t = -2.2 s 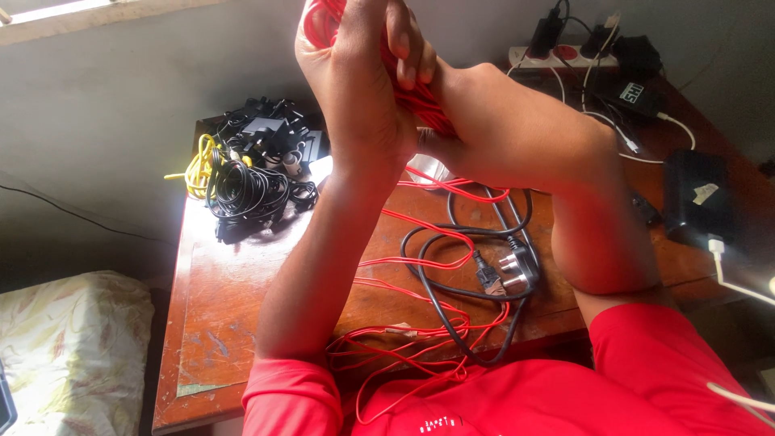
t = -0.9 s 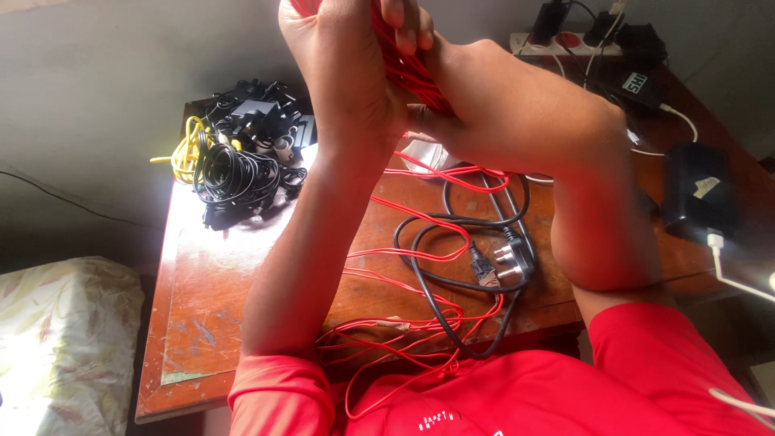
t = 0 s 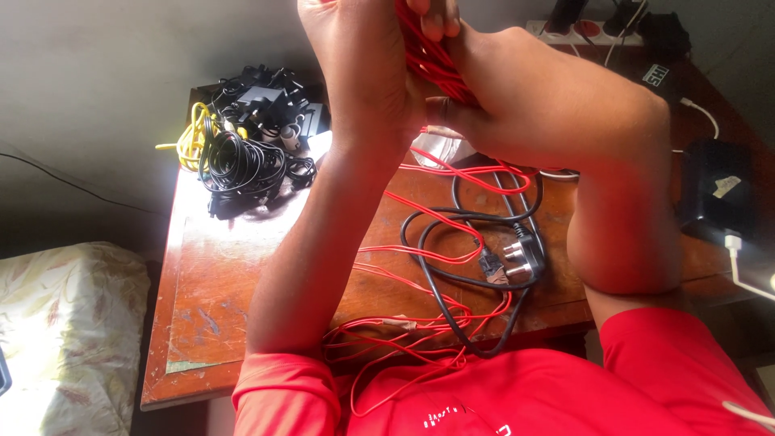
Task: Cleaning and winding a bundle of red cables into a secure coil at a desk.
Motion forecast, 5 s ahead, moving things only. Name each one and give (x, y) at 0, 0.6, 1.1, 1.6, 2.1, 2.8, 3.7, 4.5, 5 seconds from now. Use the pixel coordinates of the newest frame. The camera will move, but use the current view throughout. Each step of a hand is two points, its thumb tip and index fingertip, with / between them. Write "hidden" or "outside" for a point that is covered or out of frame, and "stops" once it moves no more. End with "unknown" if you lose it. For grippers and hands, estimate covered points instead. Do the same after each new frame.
red cable bundle: (430, 58) (459, 53) (438, 1) (444, 7) (436, 45) (549, 32) (501, 47) (485, 61) (446, 71)
left hand: outside/(408, 5) outside/(441, 15) (395, 117)/outside (361, 91)/(377, 76) (411, 66)/(415, 12) (391, 21)/(410, 1) (421, 99)/(430, 50) (427, 54)/outside (434, 108)/(437, 87)
right hand: (437, 114)/(432, 75) (451, 109)/(464, 19) (424, 82)/(435, 5) (434, 83)/(432, 17) (449, 108)/(452, 85) (505, 48)/outside (473, 71)/(478, 49) (434, 67)/(444, 65) (426, 112)/(408, 80)

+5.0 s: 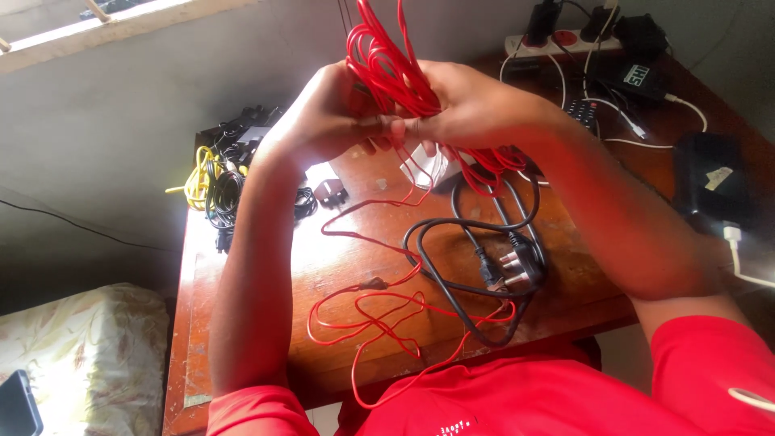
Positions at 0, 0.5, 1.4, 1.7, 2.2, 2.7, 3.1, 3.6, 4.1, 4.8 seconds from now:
red cable bundle: (412, 91) (439, 116) (475, 127) (491, 129) (463, 140) (435, 161) (448, 162) (484, 134) (484, 135) (462, 142)
left hand: (404, 126)/(406, 106) (419, 120)/(415, 92) (342, 141)/(392, 165) (352, 210)/(395, 209) (390, 170)/(403, 192) (407, 178)/(403, 182) (377, 156)/(389, 191) (375, 218)/(390, 126) (419, 188)/(351, 121) (397, 161)/(396, 161)
right hand: (397, 130)/(379, 103) (409, 153)/(403, 107) (436, 123)/(452, 143) (460, 97)/(479, 132) (433, 138)/(436, 156) (410, 192)/(405, 154) (411, 197)/(407, 170) (451, 120)/(451, 115) (452, 118)/(454, 110) (423, 157)/(422, 134)

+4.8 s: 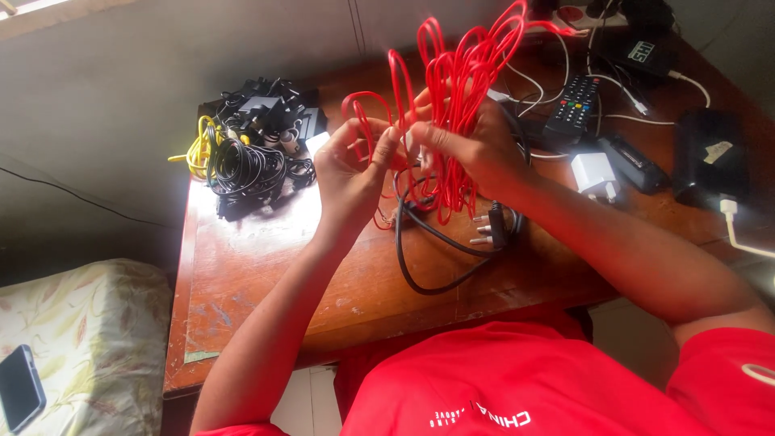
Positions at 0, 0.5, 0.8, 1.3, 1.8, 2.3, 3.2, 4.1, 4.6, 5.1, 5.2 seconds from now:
red cable bundle: (458, 115) (461, 107) (452, 115) (445, 124) (446, 126) (423, 151) (436, 144) (434, 135) (434, 142) (308, 118) (301, 115)
black power cord with plug: (460, 236) (460, 236) (460, 236) (460, 236) (460, 236) (460, 236) (460, 236) (460, 236) (460, 236) (457, 231) (442, 246)
left hand: (393, 133)/(393, 133) (381, 125)/(380, 129) (381, 127)/(381, 124) (382, 130)/(381, 124) (382, 131)/(381, 126) (394, 131)/(380, 96) (418, 157)/(416, 117) (452, 199)/(453, 173) (451, 201)/(451, 183) (337, 114)/(337, 101) (331, 112)/(331, 99)
right hand: (418, 129)/(419, 107) (433, 118)/(438, 100) (430, 131)/(428, 108) (421, 141)/(419, 128) (422, 141)/(420, 120) (400, 178)/(388, 164) (412, 164)/(409, 147) (400, 164)/(406, 110) (409, 172)/(403, 149) (397, 238)/(392, 161) (408, 219)/(395, 150)

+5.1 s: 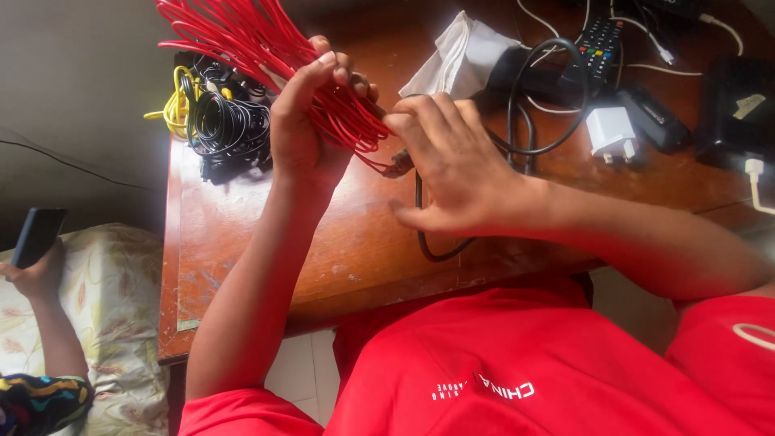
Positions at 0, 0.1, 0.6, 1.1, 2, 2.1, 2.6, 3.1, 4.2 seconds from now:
red cable bundle: (291, 67) (281, 63) (247, 54) (253, 64) (327, 65) (341, 72) (359, 81) (332, 100) (322, 110)
black power cord with plug: (466, 200) (448, 218) (464, 218) (462, 214) (478, 206) stops
left hand: (324, 61)/(323, 45) (317, 58)/(316, 42) (268, 41)/(267, 21) (297, 48)/(289, 34) (379, 82)/(368, 64) (400, 94)/(391, 83) (414, 108)/(404, 94) (362, 81)/(359, 72) (282, 45)/outside
right hand: (395, 206)/(389, 119) (408, 185)/(393, 106) (386, 179)/(385, 133) (393, 159)/(390, 134) (411, 141)/(405, 77) (394, 170)/(381, 69) (392, 177)/(371, 125) (402, 190)/(376, 137) (397, 183)/(367, 142)

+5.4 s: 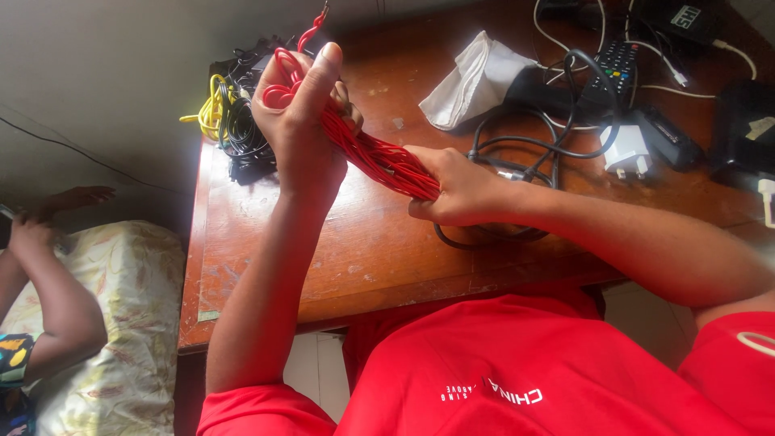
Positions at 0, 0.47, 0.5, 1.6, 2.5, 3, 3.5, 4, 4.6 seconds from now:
red cable bundle: (354, 139) (362, 126) (368, 135) (371, 107) (396, 214) (371, 103) (381, 68) (437, 217) (400, 189)
black power cord with plug: (503, 176) (503, 176) (503, 176) (503, 176) (497, 212) (427, 198) (423, 210) (442, 190) (454, 158)
left hand: (329, 54)/(314, 77) (396, 141)/(330, 40) (425, 166)/(382, 53) (377, 143)/(355, 115) (399, 223)/(395, 209) (359, 124)/(344, 101) (402, 110)/(369, 64) (432, 238)/(442, 220) (408, 182)/(402, 192)
right hand: (412, 209)/(381, 156) (422, 190)/(400, 148) (423, 193)/(402, 152) (475, 146)/(458, 112) (466, 153)/(463, 148) (437, 150)/(423, 110) (456, 156)/(447, 153) (473, 174)/(487, 154) (473, 144)/(484, 138)

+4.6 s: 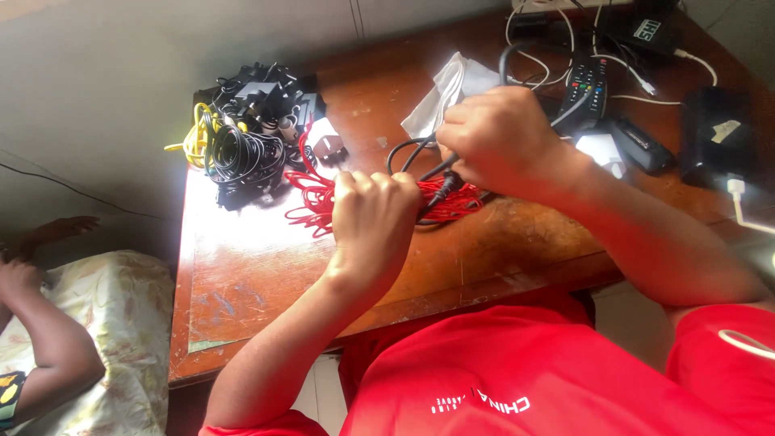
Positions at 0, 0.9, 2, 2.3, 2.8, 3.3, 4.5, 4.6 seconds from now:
red cable bundle: (385, 202) (363, 111) (433, 252) (408, 226) (365, 131) (345, 84) (419, 196) (415, 194)
black power cord with plug: (434, 170) (403, 174) (431, 206) (424, 191) (390, 178) (388, 175) (429, 171) (427, 173)
left hand: (392, 194)/(387, 204) (368, 131)/(345, 126) (383, 276)/(412, 237) (396, 238)/(395, 219) (346, 164)/(334, 148) (363, 146)/(341, 111) (421, 163)/(402, 140) (408, 160)/(395, 149)
right hand: (452, 155)/(461, 149) (398, 184)/(391, 186) (446, 218)/(447, 198) (435, 168)/(462, 137) (411, 193)/(388, 160) (416, 174)/(390, 160) (444, 137)/(431, 118) (440, 145)/(427, 127)

